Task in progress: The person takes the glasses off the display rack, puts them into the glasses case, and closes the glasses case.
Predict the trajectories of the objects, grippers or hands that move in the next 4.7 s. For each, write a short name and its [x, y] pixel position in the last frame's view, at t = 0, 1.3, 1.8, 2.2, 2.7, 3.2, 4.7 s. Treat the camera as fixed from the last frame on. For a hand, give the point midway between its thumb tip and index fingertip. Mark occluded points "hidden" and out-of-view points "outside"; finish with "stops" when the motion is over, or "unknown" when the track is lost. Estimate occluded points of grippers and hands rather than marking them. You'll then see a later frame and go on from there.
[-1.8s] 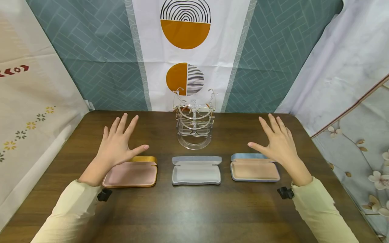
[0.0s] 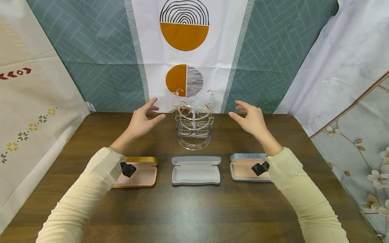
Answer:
gold wire-frame glasses: [194, 109] [194, 109] [193, 108] [194, 107] [193, 107] [194, 107] [194, 117]
left hand: [159, 106] [167, 103] [170, 103] [172, 104] [171, 103] [170, 105] [168, 114]
right hand: [231, 107] [217, 106] [213, 105] [212, 106] [213, 105] [213, 105] [217, 114]

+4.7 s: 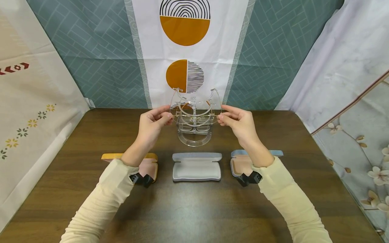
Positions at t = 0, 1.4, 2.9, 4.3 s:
gold wire-frame glasses: [195, 113] [197, 134] [197, 147] [196, 153]
left hand: [169, 110] [169, 130] [170, 143] [170, 151]
right hand: [219, 111] [223, 129] [220, 141] [220, 147]

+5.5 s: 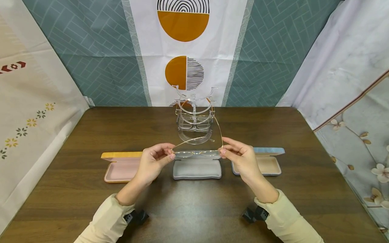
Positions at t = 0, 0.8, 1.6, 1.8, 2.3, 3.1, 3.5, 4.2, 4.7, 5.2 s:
right hand: [219, 144] [220, 145] [220, 147] [218, 146] [218, 148] [218, 149] [217, 150] stops

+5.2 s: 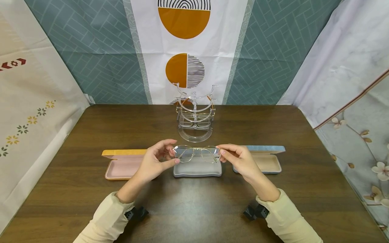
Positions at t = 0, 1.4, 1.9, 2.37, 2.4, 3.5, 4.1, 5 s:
gold wire-frame glasses: [196, 153] [191, 155] [183, 156] [173, 159] [172, 159] [153, 162] [147, 162] [138, 164]
left hand: [176, 152] [171, 158] [163, 160] [153, 164] [152, 164] [132, 166] [126, 166] [118, 167]
right hand: [217, 150] [209, 158] [200, 164] [190, 165] [189, 165] [170, 167] [163, 167] [154, 169]

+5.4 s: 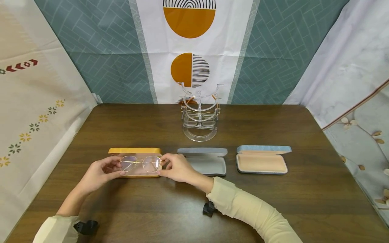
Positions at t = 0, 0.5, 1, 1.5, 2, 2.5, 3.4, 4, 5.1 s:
left hand: [121, 167] [120, 167] [120, 169] [121, 168] [117, 168] [105, 153] [114, 148] [115, 151] [114, 157]
right hand: [156, 167] [155, 165] [154, 167] [152, 168] [157, 160] [157, 153] [154, 151] [152, 151] [152, 155]

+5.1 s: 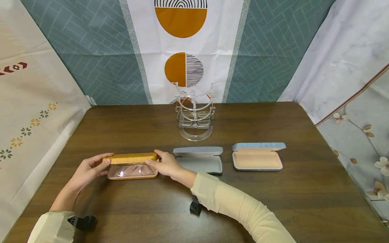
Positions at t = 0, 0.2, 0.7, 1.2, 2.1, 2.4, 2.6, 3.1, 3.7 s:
left hand: [109, 159] [110, 159] [110, 161] [111, 163] [109, 165] [112, 166] [112, 167] [111, 168] [109, 163]
right hand: [148, 156] [148, 156] [148, 158] [148, 160] [148, 161] [148, 161] [148, 162] stops

